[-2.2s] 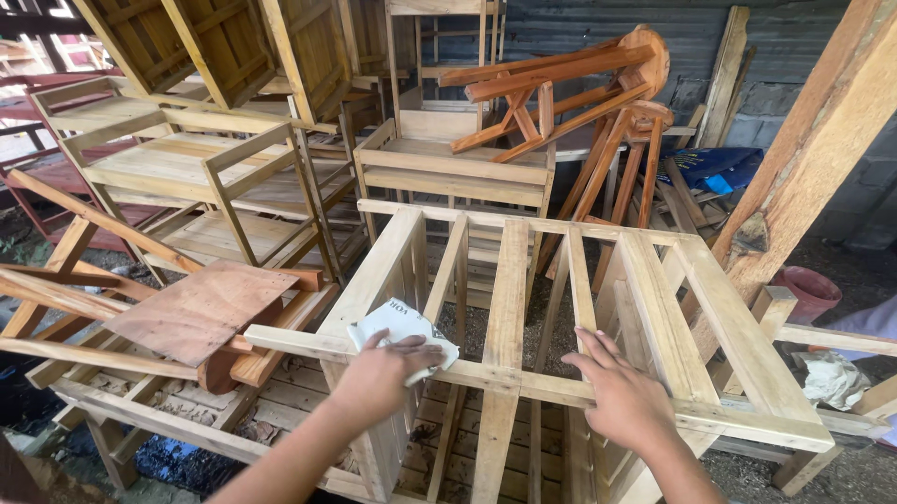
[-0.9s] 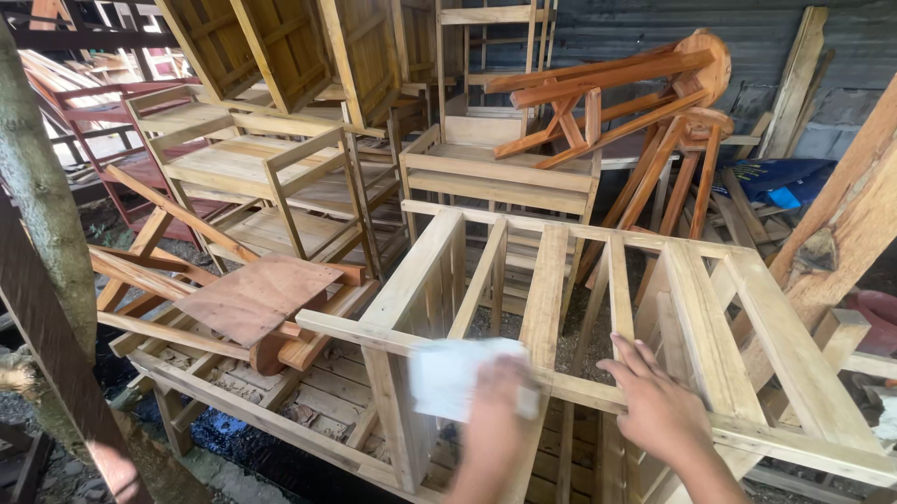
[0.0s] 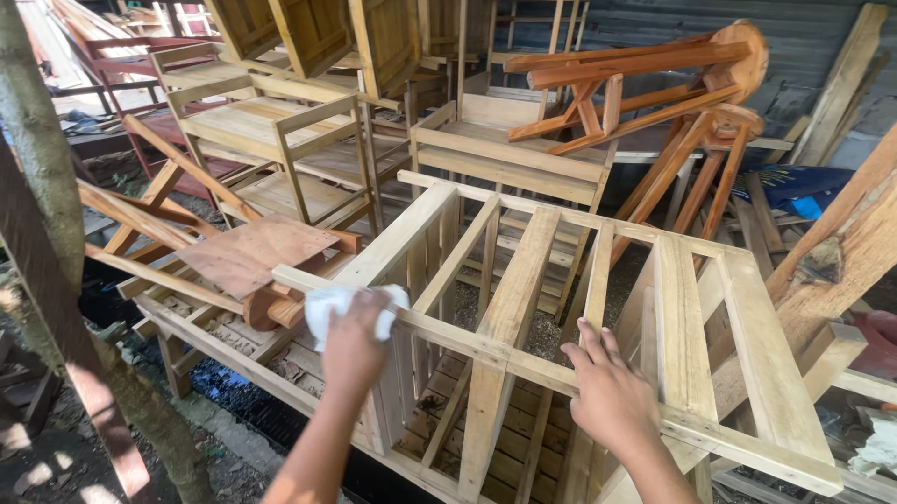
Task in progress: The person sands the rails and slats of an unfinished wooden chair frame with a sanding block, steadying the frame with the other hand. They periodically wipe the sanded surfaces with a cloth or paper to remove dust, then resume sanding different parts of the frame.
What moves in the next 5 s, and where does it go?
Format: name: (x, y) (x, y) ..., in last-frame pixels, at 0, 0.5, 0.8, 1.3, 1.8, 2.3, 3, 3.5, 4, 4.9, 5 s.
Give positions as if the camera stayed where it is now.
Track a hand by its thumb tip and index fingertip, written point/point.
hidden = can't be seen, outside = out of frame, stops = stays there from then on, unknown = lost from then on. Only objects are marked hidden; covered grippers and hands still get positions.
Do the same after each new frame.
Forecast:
white-backed orange sandpaper sheet: (353, 314) (459, 352) (302, 314) (316, 309) (457, 349) (444, 347) (505, 360) (406, 327) (403, 319) (323, 294) (270, 278)
left hand: (386, 336)/(389, 298) (484, 391)/(498, 347) (351, 319)/(345, 283) (356, 326)/(353, 289) (477, 385)/(493, 353) (464, 377)/(483, 338) (533, 399)/(561, 360) (450, 356)/(445, 317) (396, 344)/(426, 306) (344, 322)/(347, 285) (289, 301)/(295, 259)

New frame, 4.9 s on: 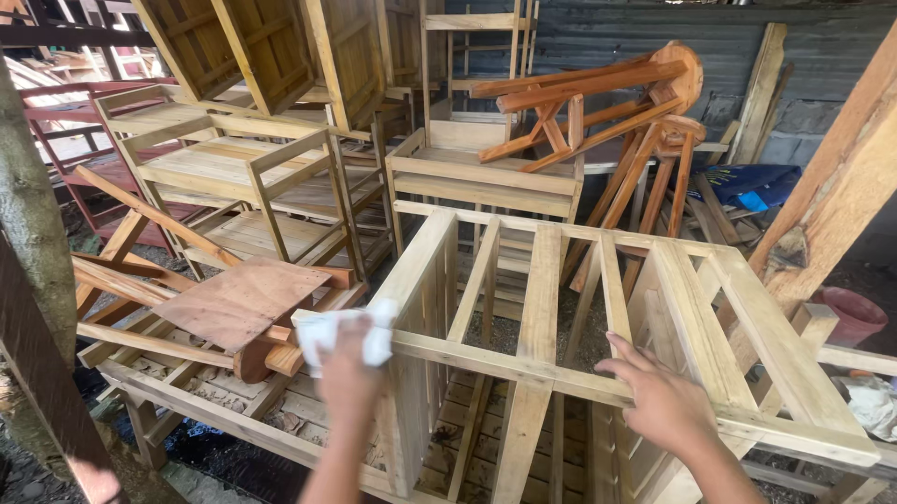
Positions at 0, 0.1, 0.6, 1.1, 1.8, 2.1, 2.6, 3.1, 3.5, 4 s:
white-backed orange sandpaper sheet: (343, 336) (288, 325) (336, 339) (333, 359) (362, 340) (292, 316) (285, 318) (358, 352) (364, 347) (334, 346)
left hand: (369, 363)/(368, 323) (311, 348)/(313, 303) (370, 338)/(334, 330) (336, 358)/(319, 351) (386, 327)/(358, 311) (305, 304)/(276, 301) (291, 310)/(278, 297) (363, 343)/(342, 335) (368, 338)/(349, 330) (356, 347)/(343, 342)
right hand: (643, 410)/(602, 367) (644, 411)/(600, 368) (481, 410)/(490, 324) (495, 368)/(445, 332) (487, 361)/(441, 324) (486, 361)/(440, 325) (458, 367)/(437, 326) (454, 373)/(435, 331) (447, 366)/(434, 332) (442, 356)/(432, 332)

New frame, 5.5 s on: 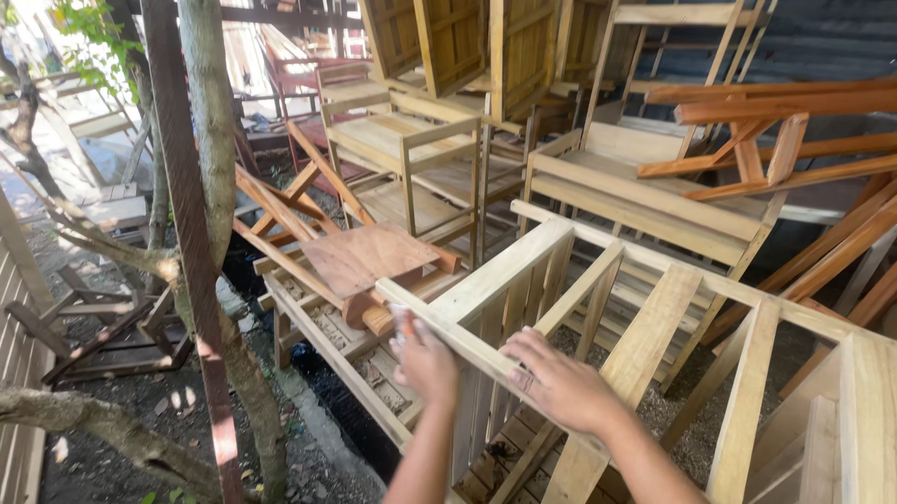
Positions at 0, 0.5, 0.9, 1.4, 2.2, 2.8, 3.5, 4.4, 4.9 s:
white-backed orange sandpaper sheet: (406, 326) (412, 326) (387, 326) (413, 354) (385, 309) (454, 367) (433, 335) (499, 380) (520, 397)
left hand: (418, 327)/(406, 316) (440, 328)/(425, 314) (432, 315)/(415, 294) (455, 351)/(435, 311) (410, 310)/(398, 293) (473, 359)/(457, 340) (446, 337)/(436, 324) (522, 394)/(488, 370) (528, 391)/(503, 364)
right hand: (508, 374)/(502, 358) (506, 372)/(506, 350) (506, 369)/(505, 348) (506, 368)/(502, 355) (515, 371)/(505, 354) (520, 367)/(505, 349) (526, 374)/(505, 351) (523, 362)/(504, 348) (525, 363)/(505, 350)

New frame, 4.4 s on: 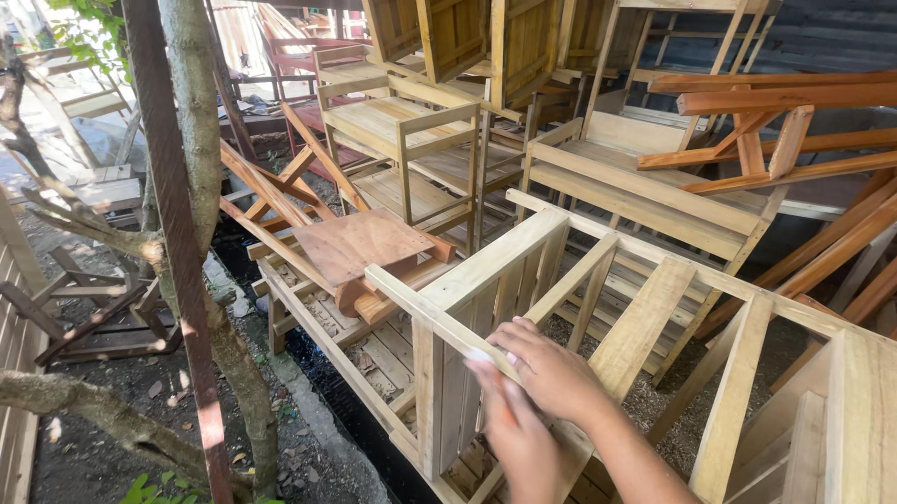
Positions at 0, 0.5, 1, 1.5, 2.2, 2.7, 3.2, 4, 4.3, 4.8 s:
white-backed orange sandpaper sheet: (488, 372) (508, 390) (494, 370) (459, 352) (510, 394) (356, 308) (408, 322) (351, 299) (428, 357) (445, 377)
left hand: (510, 387)/(477, 362) (516, 384)/(492, 357) (501, 376)/(479, 350) (482, 369)/(459, 346) (513, 415)/(487, 363) (376, 325)/(367, 304) (432, 312)/(410, 295) (388, 278)/(388, 263) (471, 363)/(462, 315) (486, 374)/(493, 336)
right hand: (512, 355)/(494, 341) (515, 356)/(495, 342) (511, 352)/(493, 333) (510, 353)/(491, 333) (507, 351)/(491, 337) (499, 356)/(482, 340) (493, 359)/(486, 336) (584, 409)/(569, 370) (608, 439)/(578, 391) outside/(657, 448)

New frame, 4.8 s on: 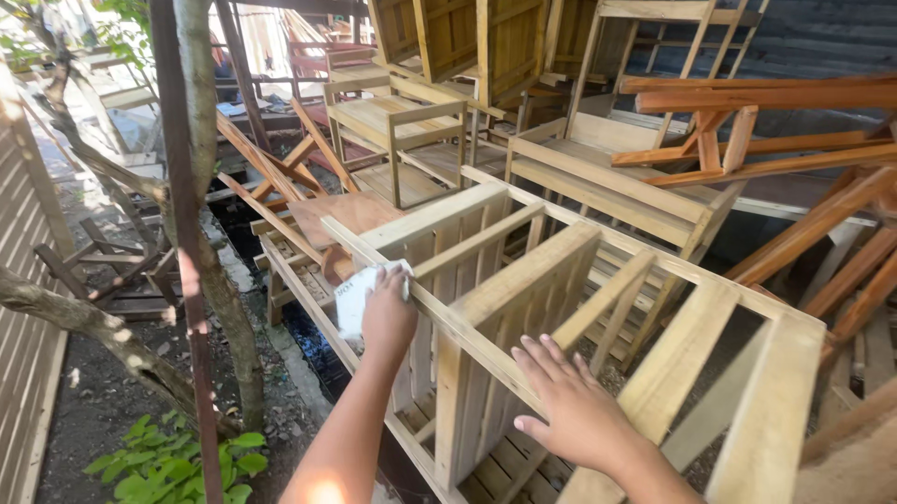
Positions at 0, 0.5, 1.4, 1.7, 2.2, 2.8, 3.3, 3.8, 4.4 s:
white-backed orange sandpaper sheet: (369, 295) (382, 314) (433, 335) (393, 300) (428, 347) (435, 305) (426, 315) (433, 334) (414, 316)
left hand: (404, 297)/(409, 266) (420, 321)/(423, 289) (448, 359)/(467, 329) (434, 305)/(442, 294) (430, 371)/(445, 336) (417, 293)/(438, 280) (415, 307)/(423, 295) (395, 276)/(416, 289) (401, 272)/(410, 268)
right hand: (519, 423)/(518, 347) (569, 428)/(555, 360) (571, 445)/(572, 395) (572, 447)/(580, 405) (577, 447)/(584, 401) (579, 446)/(588, 397) (592, 432)/(579, 351) (597, 431)/(568, 350) (597, 422)/(550, 349)

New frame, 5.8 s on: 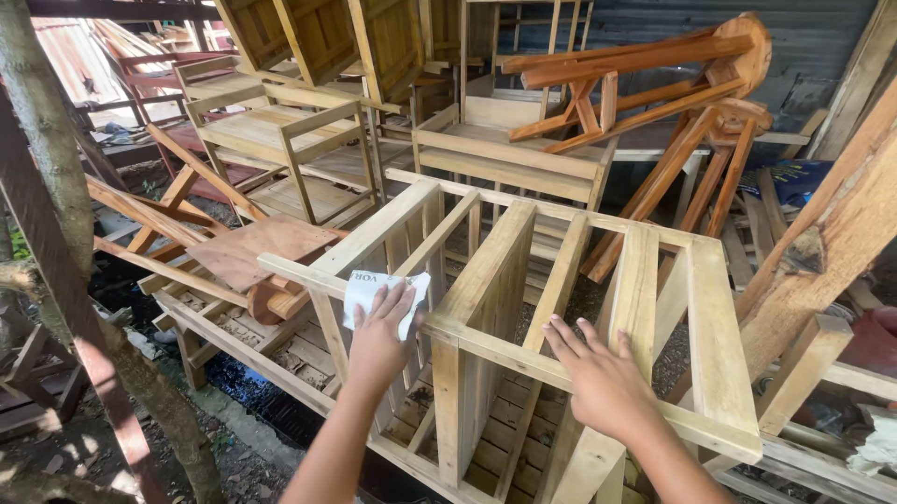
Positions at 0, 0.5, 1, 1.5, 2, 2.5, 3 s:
white-backed orange sandpaper sheet: (384, 300) (424, 313) (436, 305) (447, 301) (459, 293) (483, 309) (479, 432)
left hand: (407, 332)/(412, 290) (447, 333)/(447, 306) (463, 337)/(492, 333) (485, 339)/(492, 345) (484, 335)/(485, 335) (494, 325)/(482, 324) (450, 398)/(452, 388)
right hand: (597, 383)/(549, 324) (588, 409)/(596, 343) (585, 403)/(593, 357) (584, 408)/(590, 361) stops

